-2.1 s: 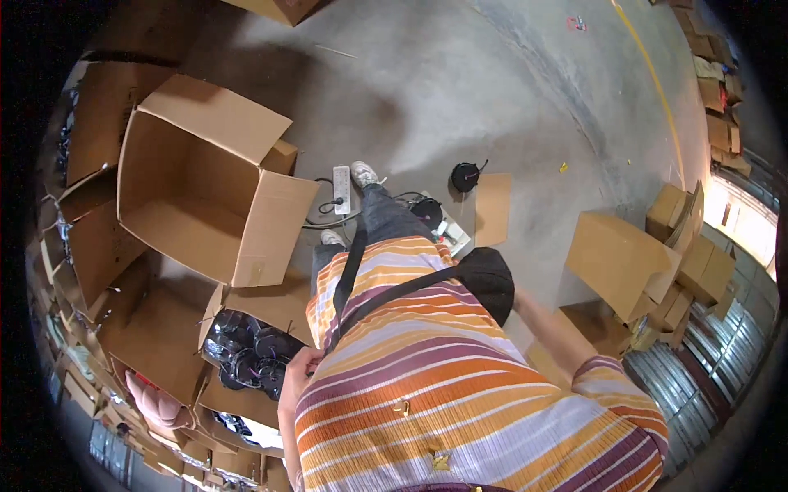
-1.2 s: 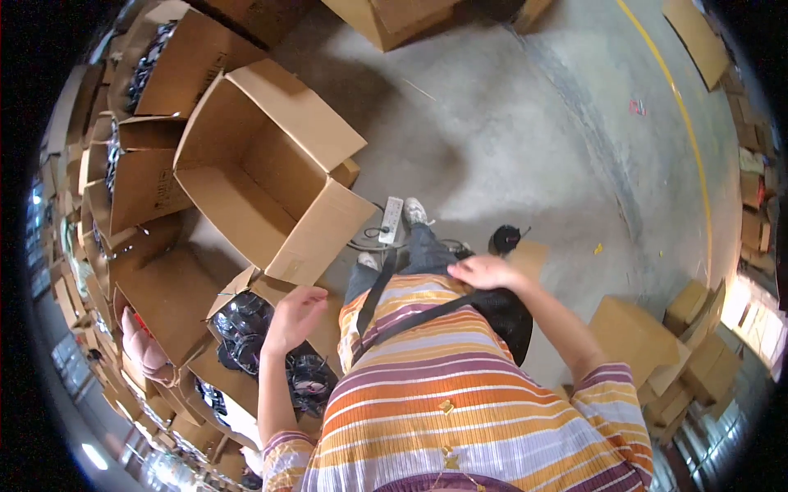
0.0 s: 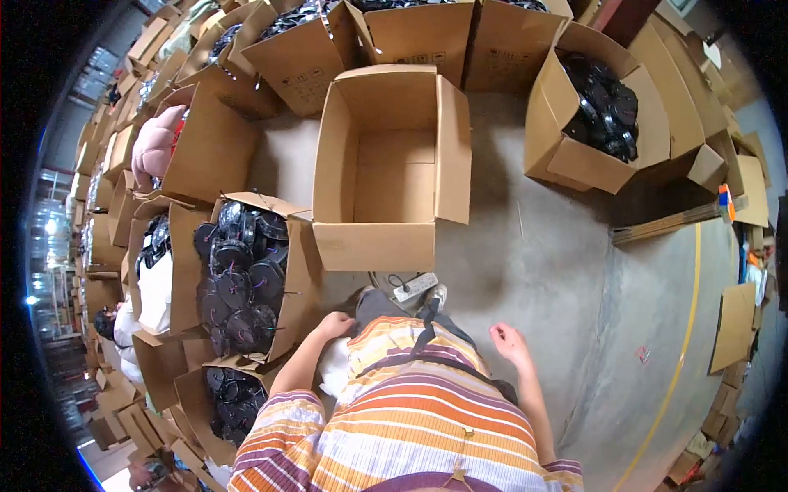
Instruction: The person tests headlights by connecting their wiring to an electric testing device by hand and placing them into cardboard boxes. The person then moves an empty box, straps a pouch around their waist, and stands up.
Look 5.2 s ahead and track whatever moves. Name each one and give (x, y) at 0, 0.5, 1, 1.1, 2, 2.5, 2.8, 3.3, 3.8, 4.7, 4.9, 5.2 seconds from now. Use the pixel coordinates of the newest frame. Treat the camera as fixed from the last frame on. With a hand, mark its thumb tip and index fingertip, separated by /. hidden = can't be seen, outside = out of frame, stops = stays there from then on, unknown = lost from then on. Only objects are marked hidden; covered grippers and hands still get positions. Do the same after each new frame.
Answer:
left hand: (353, 322)/(349, 325) (366, 320)/(364, 322) (367, 316)/(365, 319) (367, 318)/(365, 320) (358, 331)/(363, 332) (358, 335)/(361, 337) (355, 317)/(356, 319) (328, 304)/(332, 307) (303, 305)/(306, 310) stops
right hand: (495, 330)/(497, 330) (491, 333)/(492, 335) (483, 326)/(485, 328) (481, 324)/(483, 326) (455, 302)/(458, 301) (454, 306)/(459, 307) (455, 304)/(460, 307) (400, 289)/(404, 298) (370, 281)/(378, 288) (364, 277)/(368, 287) (368, 277)/(371, 287) (375, 277)/(377, 285)

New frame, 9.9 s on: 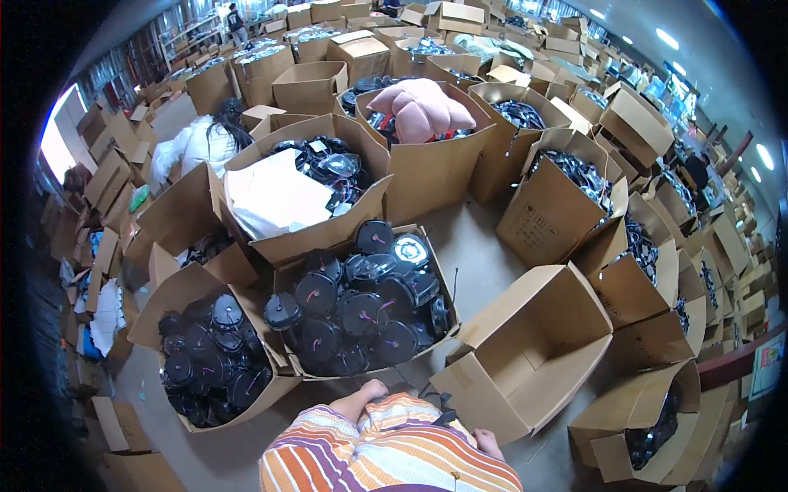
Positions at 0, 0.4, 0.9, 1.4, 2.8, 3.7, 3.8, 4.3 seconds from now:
left hand: (386, 393)/(386, 392) (387, 395)/(387, 393) (384, 392)/(386, 392) (386, 388)/(389, 391) (405, 361)/(409, 363) (422, 357)/(422, 359) (426, 363)/(426, 364) (502, 341)/(504, 344)
right hand: (476, 429)/(471, 435) (476, 430)/(471, 436) (476, 428)/(472, 435) (486, 418)/(480, 422) (506, 403)/(502, 409) (527, 381)/(524, 388) (532, 370)/(529, 376) (556, 382)/(552, 387)

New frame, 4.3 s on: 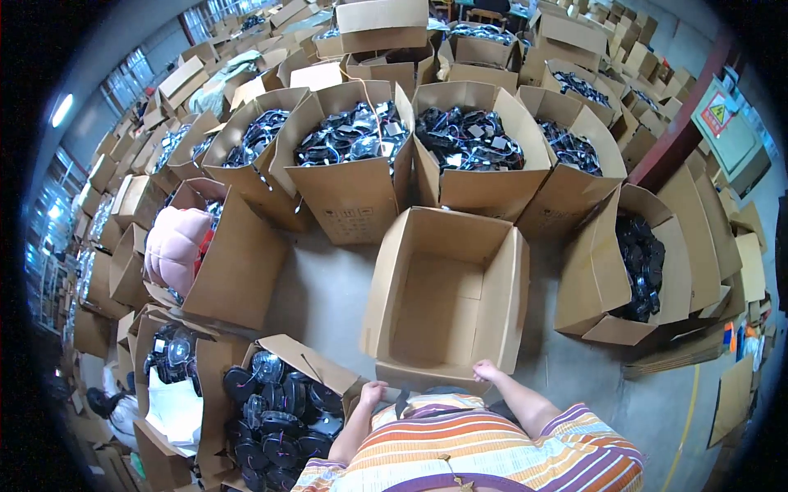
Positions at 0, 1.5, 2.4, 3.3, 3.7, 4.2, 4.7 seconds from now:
left hand: (383, 386)/(387, 385) (375, 389)/(377, 388) (364, 402)/(365, 402) (357, 406)/(361, 405) (358, 405)/(361, 405) (356, 385)/(360, 386) (402, 410)/(401, 410)
right hand: (472, 367)/(472, 372) (459, 350)/(461, 356) (445, 357)/(447, 361) (444, 363)/(446, 368) (450, 372)/(452, 378) (466, 390)/(469, 395) (500, 371)/(499, 376)

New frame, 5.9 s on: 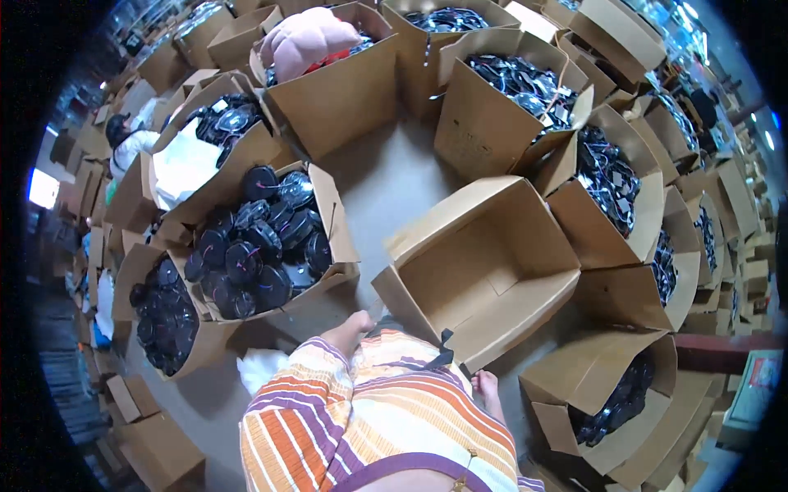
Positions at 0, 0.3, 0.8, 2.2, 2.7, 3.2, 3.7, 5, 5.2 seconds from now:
left hand: (376, 325)/(371, 323) (378, 319)/(376, 319) (390, 313)/(393, 316) (390, 319)/(390, 319) stops

